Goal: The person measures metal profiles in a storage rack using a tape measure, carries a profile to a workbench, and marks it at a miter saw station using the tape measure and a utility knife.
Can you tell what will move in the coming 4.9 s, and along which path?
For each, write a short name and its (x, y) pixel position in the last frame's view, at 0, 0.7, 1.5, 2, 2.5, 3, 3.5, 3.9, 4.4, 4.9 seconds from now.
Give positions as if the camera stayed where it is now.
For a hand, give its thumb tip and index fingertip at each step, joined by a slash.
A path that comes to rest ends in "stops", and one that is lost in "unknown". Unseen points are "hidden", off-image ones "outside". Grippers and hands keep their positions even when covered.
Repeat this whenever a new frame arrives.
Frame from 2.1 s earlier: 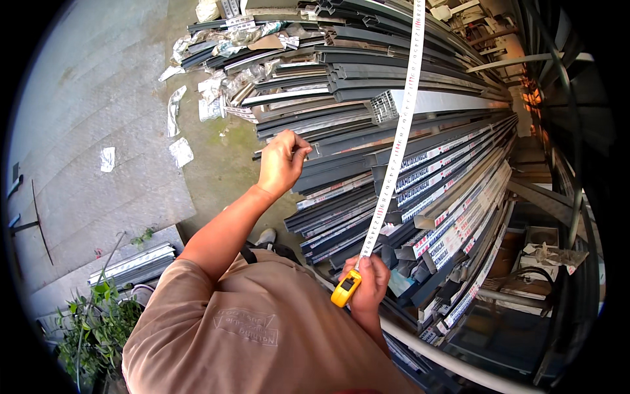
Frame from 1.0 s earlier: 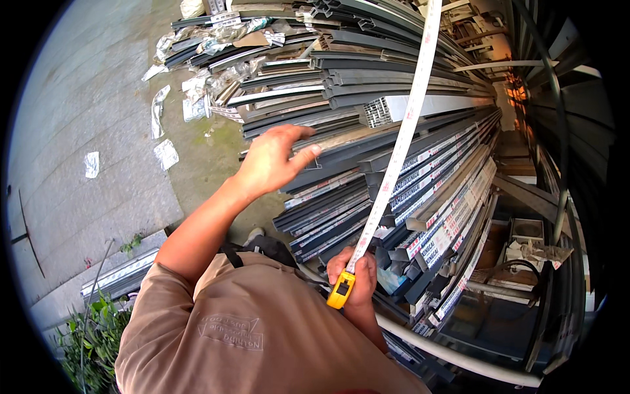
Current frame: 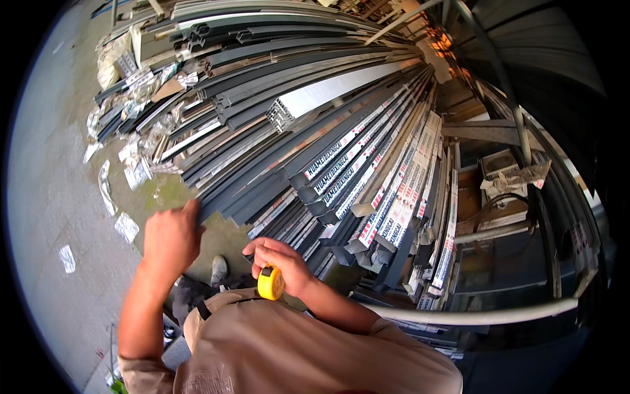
yellow tape measure: (271, 284) (213, 256) (241, 233) (281, 192) (225, 218) (165, 249) (168, 227) (170, 212) (159, 203) (65, 249)
long gray metal profile with white printed film: (290, 150) (241, 168) (243, 169) (174, 216) (153, 239) (112, 299) (104, 315) (106, 287) (76, 310) hidden
right hand: (259, 249)/(247, 252) (181, 238)/(182, 180) (207, 215)/(207, 180) (254, 180)/(247, 154) (247, 175)/(250, 164) (153, 290)/(136, 254) (245, 200)/(224, 177) (177, 259)/(172, 223) (167, 251)/(162, 213) (81, 291)/(88, 270)

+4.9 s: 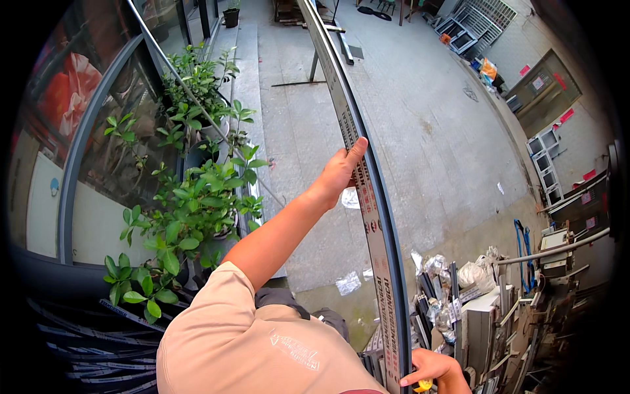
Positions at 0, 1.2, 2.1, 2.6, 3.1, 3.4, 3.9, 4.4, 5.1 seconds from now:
yellow tape measure: (423, 385) (454, 295) hidden hidden hidden (334, 22) hidden hidden (319, 31)
long gray metal profile with white printed film: (375, 212) (369, 175) (357, 102) (346, 83) (336, 65) (329, 57) (318, 58) (316, 54) (314, 44)
left hand: (362, 140)/(366, 160) (370, 81)/(381, 94) (347, 30)/(353, 40) (332, 20)/(339, 27) (319, 7)/(326, 12) (310, 5)/(317, 9) (308, 10)/(312, 14) (308, 8)/(308, 13) (259, 9)/(258, 13)
right hand: (397, 382)/(394, 372) (430, 289)/(421, 289) (396, 111)/(396, 120) (363, 61)/(370, 71) (344, 33)/(350, 41) (320, 20)/(334, 28) (312, 28)/(325, 31) stops

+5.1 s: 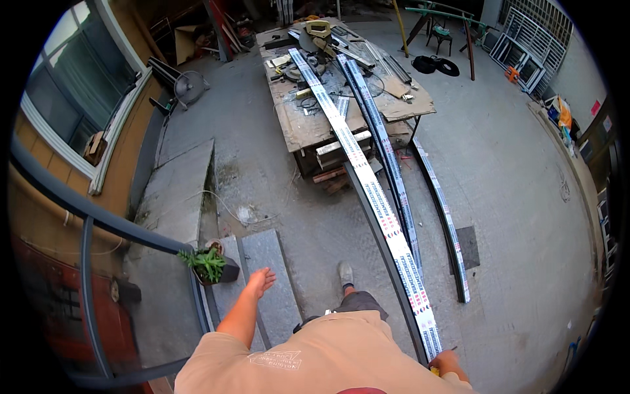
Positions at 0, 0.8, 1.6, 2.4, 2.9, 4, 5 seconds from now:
yellow tape measure: (435, 371) (303, 176) (302, 158) (202, 81) (212, 57) (240, 32) (236, 33)
long gray metal profile with white printed film: (397, 244) (313, 82) stops
left hand: (267, 268)/(270, 269) (251, 272)/(256, 275) (221, 191)/(224, 194) (195, 109)/(201, 110) (221, 62)/(227, 66) (254, 38)/(253, 42) (254, 40)/(250, 46)
right hand: (427, 367)/(438, 362) (282, 171)/(293, 167) (285, 152)/(300, 157) (190, 81)/(193, 88) (200, 58)/(196, 66) (234, 31)/(233, 37) (234, 30)/(235, 37)

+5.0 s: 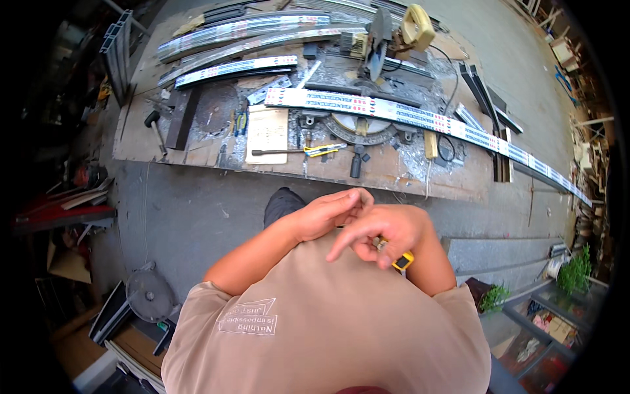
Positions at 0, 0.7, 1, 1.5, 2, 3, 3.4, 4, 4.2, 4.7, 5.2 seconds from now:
yellow tape measure: (402, 260) (347, 201) (297, 156) (330, 135) (347, 128) (347, 129) (334, 135) (366, 150) (376, 147) (375, 151) (375, 156)
long gray metal profile with white printed film: (453, 128) (453, 128) (453, 128) (453, 128) (406, 124) (408, 124) (402, 125) (415, 129) (418, 133) (427, 133) (427, 137)
left hand: (354, 189)/(370, 211) (334, 151)/(351, 173) (303, 133)/(320, 152) (263, 114)/(269, 118) (279, 104)/(285, 109) (287, 109)/(286, 107) (282, 112)/(281, 108) (270, 115)/(267, 105) (268, 117)/(266, 107) (266, 116)/(270, 100) (268, 123)/(275, 98)
right hand: (388, 274)/(330, 259) (346, 210)/(301, 204) (286, 150)/(272, 167) (309, 118)/(322, 123) (328, 113)/(345, 119) (329, 114)/(345, 120) (318, 118)/(335, 124) (375, 117)/(375, 135) (386, 115)/(382, 134) (382, 126)/(378, 134) (382, 129)/(386, 147)

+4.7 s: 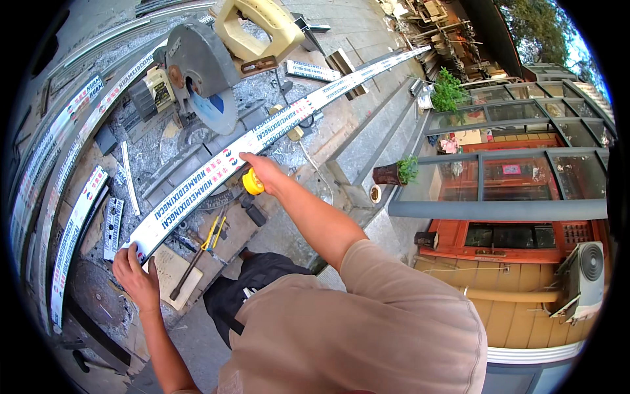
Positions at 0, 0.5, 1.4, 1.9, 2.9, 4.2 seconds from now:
yellow tape measure: (253, 182) (254, 184) (214, 218) (224, 205) (260, 160) (283, 133)
long gray metal profile with white printed film: (282, 121) (283, 124) (241, 143) (238, 145) (262, 119) (238, 133)
left hand: (143, 262)/(130, 248) (151, 264)/(129, 235) (102, 317)/(80, 296) (139, 260)/(114, 236) (170, 214)/(133, 188) (170, 216)/(135, 192)
right hand: (241, 154)/(239, 162) (240, 155)/(252, 163) (194, 192)/(198, 203) (206, 178)/(205, 187) (249, 136)/(247, 144) (258, 133)/(253, 94)

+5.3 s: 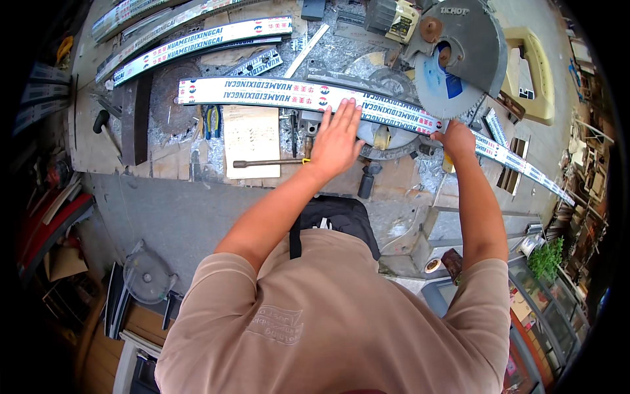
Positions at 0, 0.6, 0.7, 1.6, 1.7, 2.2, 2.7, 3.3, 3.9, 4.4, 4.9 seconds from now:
yellow tape measure: hidden (443, 153) (443, 154) (385, 210) (381, 205) (411, 166) (401, 140) (432, 145) (439, 148) (437, 146) (435, 145)
long gray metal profile with white printed film: (413, 119) (415, 116) (414, 116) (394, 109) stops
yellow utility knife: (306, 161) (306, 161) (306, 161) (306, 161) (306, 161) (306, 161) (306, 161) (306, 161) (306, 161) (339, 157) (337, 170)
left hand: (362, 140)/(357, 105) (365, 168)/(367, 142) (361, 156)/(357, 130) (375, 197)/(371, 190) (362, 188)/(357, 182) (215, 99)/(218, 100) (256, 85)/(259, 93) (248, 89)/(243, 99) (298, 139)/(295, 136) (329, 163)/(329, 153) (333, 178)/(328, 164)
right hand: (434, 139)/(459, 110) (430, 135)/(454, 104) (430, 135)/(453, 104) (360, 175)/(363, 149) (357, 183)/(359, 152) (390, 147)/(393, 150) (382, 119)/(388, 123) (426, 121)/(435, 127) (433, 123)/(443, 134) (431, 122)/(441, 132) (431, 121)/(438, 130)

